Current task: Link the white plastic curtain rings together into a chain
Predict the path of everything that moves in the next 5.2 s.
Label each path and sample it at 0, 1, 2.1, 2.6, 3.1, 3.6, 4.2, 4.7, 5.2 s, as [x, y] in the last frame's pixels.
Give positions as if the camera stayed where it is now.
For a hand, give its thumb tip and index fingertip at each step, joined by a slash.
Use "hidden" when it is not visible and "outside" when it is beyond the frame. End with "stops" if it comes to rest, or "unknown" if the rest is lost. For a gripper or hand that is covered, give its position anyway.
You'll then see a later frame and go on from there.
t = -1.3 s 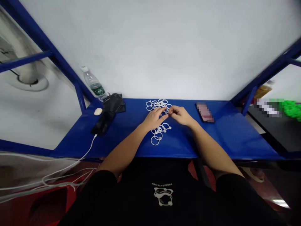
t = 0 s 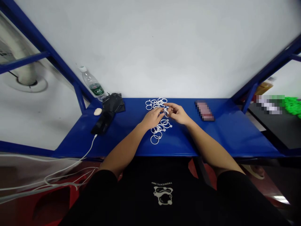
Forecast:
white plastic curtain ring: [166, 112] [165, 120] hidden hidden hidden hidden hidden hidden hidden
white plastic curtain ring: hidden [168, 110] [166, 116] [163, 113] hidden hidden hidden hidden hidden
white plastic curtain ring: hidden hidden [169, 105] [169, 105] [170, 107] [163, 113] [164, 113] [167, 116] hidden
left hand: [163, 114]/[165, 112] [166, 121]/[162, 122] [164, 113]/[164, 115] [164, 113]/[163, 115] [165, 118]/[166, 113] [162, 111]/[162, 113] [165, 113]/[163, 114] [158, 108]/[155, 110] [156, 109]/[155, 110]
right hand: [168, 115]/[163, 107] [172, 113]/[167, 107] [169, 114]/[166, 115] [172, 110]/[168, 98] [170, 111]/[166, 107] [165, 111]/[162, 112] [168, 112]/[162, 113] [170, 112]/[164, 111] [166, 111]/[163, 109]

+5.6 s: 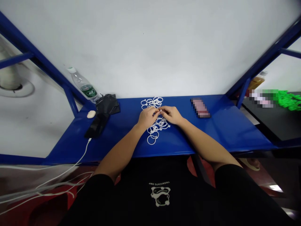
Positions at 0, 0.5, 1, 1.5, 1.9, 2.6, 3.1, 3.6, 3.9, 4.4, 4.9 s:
white plastic curtain ring: hidden hidden hidden hidden hidden hidden hidden hidden [153, 108] [153, 109] [158, 112]
left hand: [158, 112]/[158, 113] [161, 115]/[162, 114] [165, 120]/[165, 121] [160, 114]/[160, 114] [162, 114]/[162, 112] [158, 111]/[160, 111] [159, 111]/[160, 112] [160, 113]/[161, 114] [157, 110]/[157, 107] [152, 112]/[152, 112] [157, 112]/[160, 110]

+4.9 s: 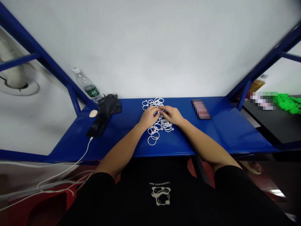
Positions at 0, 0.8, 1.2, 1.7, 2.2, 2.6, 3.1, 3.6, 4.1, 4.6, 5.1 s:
left hand: [158, 113]/[161, 111] [159, 113]/[163, 111] [157, 114]/[161, 113] [157, 114]/[162, 112] [164, 122]/[166, 120] [158, 109]/[158, 105] [158, 110]/[160, 107] [156, 113]/[159, 112] [155, 113]/[159, 112] [155, 113]/[161, 110] [152, 109]/[156, 105]
right hand: [162, 113]/[158, 108] [161, 111]/[159, 112] [160, 113]/[159, 115] [163, 109]/[160, 108] [164, 112]/[160, 108] [164, 110]/[160, 106] [163, 111]/[158, 108] [161, 114]/[157, 113] [161, 114]/[160, 115] [161, 111]/[161, 112] [164, 109]/[162, 109]

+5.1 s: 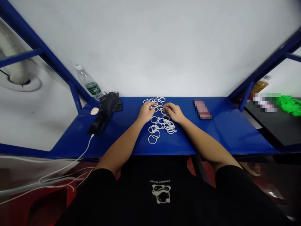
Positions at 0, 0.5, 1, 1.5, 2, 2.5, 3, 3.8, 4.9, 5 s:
left hand: [153, 108]/[157, 104] [156, 113]/[156, 110] [156, 113]/[158, 111] [157, 111]/[159, 110] [159, 112]/[160, 112] [158, 112]/[160, 112] [156, 110]/[162, 108] [152, 106]/[154, 106] [154, 110]/[155, 108] [153, 110]/[154, 106]
right hand: [165, 108]/[163, 108] [161, 113]/[158, 110] [162, 115]/[157, 114] [162, 111]/[159, 104] [162, 111]/[161, 111] [162, 112]/[161, 112] [162, 111]/[161, 111] [164, 110]/[161, 106] [167, 112]/[164, 114] [167, 112]/[164, 115]

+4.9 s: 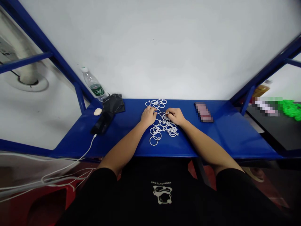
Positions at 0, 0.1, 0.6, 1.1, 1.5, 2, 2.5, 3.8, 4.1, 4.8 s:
white plastic curtain ring: hidden hidden [157, 113] [164, 111] [161, 109] hidden hidden hidden hidden hidden
left hand: [155, 112]/[157, 110] [155, 112]/[156, 108] [155, 112]/[155, 110] [161, 111]/[162, 109] [161, 105]/[161, 102] [154, 107]/[155, 105] [154, 113]/[157, 111] [158, 113]/[158, 107] [156, 111]/[155, 105] [153, 109]/[153, 110]
right hand: [168, 114]/[166, 116] [169, 115]/[165, 117] [166, 114]/[162, 114] [163, 113]/[163, 114] [161, 107]/[161, 113] [165, 105]/[165, 104] [166, 105]/[165, 102] [169, 102]/[166, 101] [169, 104]/[164, 104] [164, 111]/[156, 104]

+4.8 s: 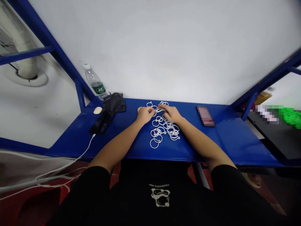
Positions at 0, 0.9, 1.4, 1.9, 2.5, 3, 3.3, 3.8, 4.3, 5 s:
left hand: [155, 111]/[154, 111] [154, 109]/[152, 109] [155, 110]/[155, 109] [154, 111]/[157, 110] [156, 113]/[158, 111] [158, 114]/[160, 113] [158, 114]/[160, 113] [157, 113]/[161, 111] [157, 112]/[160, 110] [154, 114]/[159, 117]
right hand: [165, 113]/[158, 106] [163, 112]/[165, 112] [164, 109]/[163, 110] [165, 110]/[164, 111] [157, 98]/[161, 99] [158, 98]/[158, 99] [156, 96]/[157, 97] [176, 101]/[176, 102] [174, 105]/[174, 105] [175, 108]/[173, 110]

